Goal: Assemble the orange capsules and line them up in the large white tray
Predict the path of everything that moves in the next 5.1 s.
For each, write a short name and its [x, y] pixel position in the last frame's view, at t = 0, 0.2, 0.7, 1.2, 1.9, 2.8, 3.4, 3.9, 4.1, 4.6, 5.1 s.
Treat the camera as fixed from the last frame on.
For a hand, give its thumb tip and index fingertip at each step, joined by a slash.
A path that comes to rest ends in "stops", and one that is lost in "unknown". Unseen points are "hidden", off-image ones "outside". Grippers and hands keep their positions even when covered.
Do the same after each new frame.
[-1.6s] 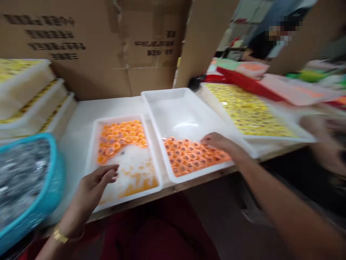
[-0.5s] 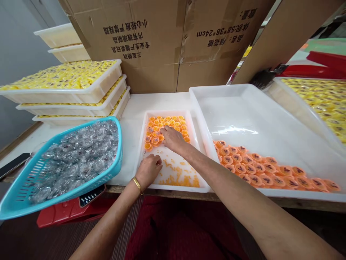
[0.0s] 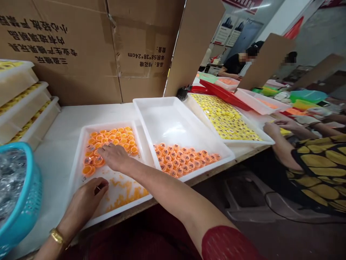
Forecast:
orange capsule: hidden hidden [112, 170] [117, 168] [127, 169] [117, 181] [122, 178] [118, 182] [117, 182] [118, 181] [118, 179]
clear printed capsule lid: hidden hidden hidden hidden hidden hidden hidden hidden hidden [95, 181] [108, 180]
left hand: [107, 186]/[107, 188] [107, 185]/[106, 188] [102, 177]/[102, 179] [103, 184]/[105, 186] [118, 194]/[122, 198] [100, 178]/[104, 178] [95, 182]/[99, 181] [99, 197]/[100, 191] [101, 190]/[100, 185] [96, 179]/[97, 180] [106, 181]/[108, 181]
right hand: [105, 155]/[100, 155] [110, 161]/[103, 158] [118, 172]/[117, 164] [123, 168]/[122, 170] [134, 170]/[133, 172] [125, 180]/[124, 182] [128, 178]/[127, 180] [125, 182]/[123, 183] [125, 181]/[124, 183] [126, 180]/[124, 181] [126, 178]/[123, 179]

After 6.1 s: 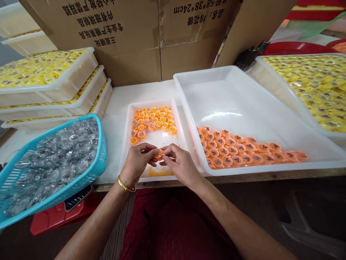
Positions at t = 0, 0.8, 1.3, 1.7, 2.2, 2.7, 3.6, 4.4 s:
orange capsule: [158, 153] [159, 151] [159, 155] [162, 153] [209, 114] hidden hidden hidden
orange capsule: [172, 130] [172, 130] [172, 130] [172, 130] [172, 130] [172, 130] [172, 137] [170, 141]
clear printed capsule lid: [158, 152] [159, 151] [160, 151] [162, 151] [209, 113] hidden hidden hidden
left hand: [161, 149]/[158, 151] [163, 149]/[160, 148] [163, 151]/[157, 146] [165, 153]/[163, 150] [164, 153]/[161, 143] [159, 155]/[158, 154] [172, 137]/[171, 134] [162, 147]/[163, 145]
right hand: [161, 155]/[163, 157] [162, 153]/[162, 148] [160, 154]/[160, 151] [164, 153]/[164, 147] [204, 116]/[204, 110] [194, 122]/[194, 122] [184, 129]/[177, 126] [174, 137]/[173, 139]

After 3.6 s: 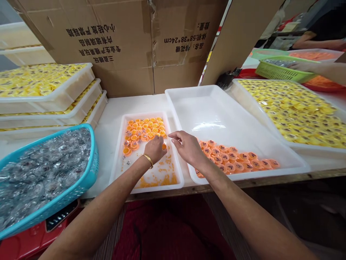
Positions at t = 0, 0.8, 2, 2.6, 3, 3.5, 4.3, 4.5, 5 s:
orange capsule: [164, 147] [161, 151] [158, 154] [154, 156] [156, 155] [154, 157] [157, 154] [157, 156] [156, 157]
left hand: [164, 147]/[163, 144] [154, 157]/[155, 155] [145, 153]/[149, 152] [152, 158]/[151, 155] [155, 157]/[151, 160] [155, 156]/[155, 153] [160, 156]/[157, 152] [160, 157]/[158, 157] [156, 161]/[155, 156]
right hand: [174, 140]/[167, 137] [165, 147]/[164, 149] [162, 151]/[162, 153] [159, 153]/[158, 154] [160, 152]/[159, 153] [158, 155]/[157, 156] [159, 155]/[161, 150] [160, 156]/[161, 149] [156, 159]/[155, 152]

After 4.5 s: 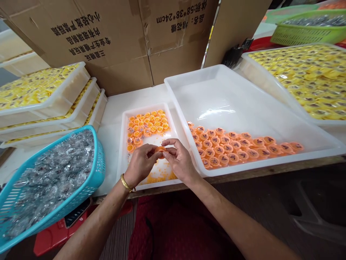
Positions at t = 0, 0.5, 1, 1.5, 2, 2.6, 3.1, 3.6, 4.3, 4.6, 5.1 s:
orange capsule: [160, 151] [158, 153] [159, 153] [161, 151] [200, 119] hidden hidden hidden hidden hidden hidden
orange capsule: [130, 148] [130, 148] [130, 148] [130, 148] [130, 148] [130, 148] [140, 154] [153, 161] [154, 156] [155, 155] [156, 153]
clear printed capsule lid: [160, 149] [158, 152] [159, 152] [161, 150] [200, 118] hidden hidden hidden hidden hidden hidden
left hand: [162, 152]/[161, 152] [158, 157]/[158, 152] [153, 153]/[153, 146] [146, 158]/[151, 156] [153, 159]/[154, 160] [122, 153]/[127, 152] [128, 148]/[130, 151] [150, 166]/[150, 167] [132, 161]/[133, 164] [134, 157]/[135, 161] [139, 159]/[140, 163]
right hand: [162, 151]/[163, 144] [159, 155]/[157, 148] [160, 155]/[153, 149] [159, 155]/[156, 148] [200, 117]/[200, 116] [182, 120]/[178, 117] [142, 159]/[140, 156] [149, 150]/[144, 156] [154, 161]/[152, 151] [153, 162]/[153, 150] [154, 158]/[154, 148]

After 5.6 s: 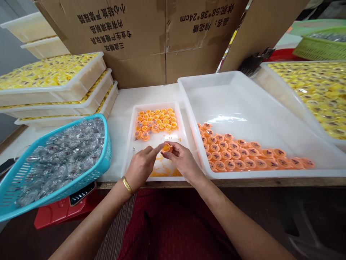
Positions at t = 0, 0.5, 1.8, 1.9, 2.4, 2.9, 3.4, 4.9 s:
orange capsule: [166, 148] [165, 149] [167, 149] [167, 151] [173, 152] [221, 126] hidden hidden
orange capsule: [145, 136] [145, 136] [145, 136] [145, 136] [145, 136] [145, 136] [145, 136] [162, 152]
clear printed capsule lid: hidden [155, 150] [166, 147] [167, 149] [173, 151] hidden hidden hidden
left hand: [156, 154]/[164, 143] [154, 150]/[156, 145] [167, 147]/[166, 142] [169, 148]/[166, 140] [172, 150]/[169, 144] [161, 152]/[162, 151] [153, 150]/[154, 149] [165, 153]/[161, 151]
right hand: [164, 151]/[164, 143] [164, 152]/[163, 145] [164, 152]/[162, 144] [166, 149]/[164, 145] [176, 147]/[174, 139] [221, 128]/[217, 126] unknown

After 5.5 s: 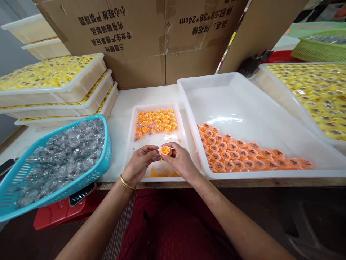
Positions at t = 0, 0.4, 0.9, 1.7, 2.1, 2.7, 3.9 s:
clear printed capsule lid: hidden hidden hidden hidden hidden [156, 151] [165, 148]
left hand: [160, 151]/[159, 148] [157, 157]/[160, 152] [155, 160]/[159, 159] [139, 154]/[143, 155] [146, 162]/[148, 158] [158, 153]/[157, 151] [166, 146]/[162, 146]
right hand: [162, 155]/[162, 148] [166, 148]/[167, 141] [167, 151]/[166, 143] [165, 150]/[167, 144] [163, 155]/[163, 148] [163, 154]/[162, 146] [162, 154]/[161, 146]

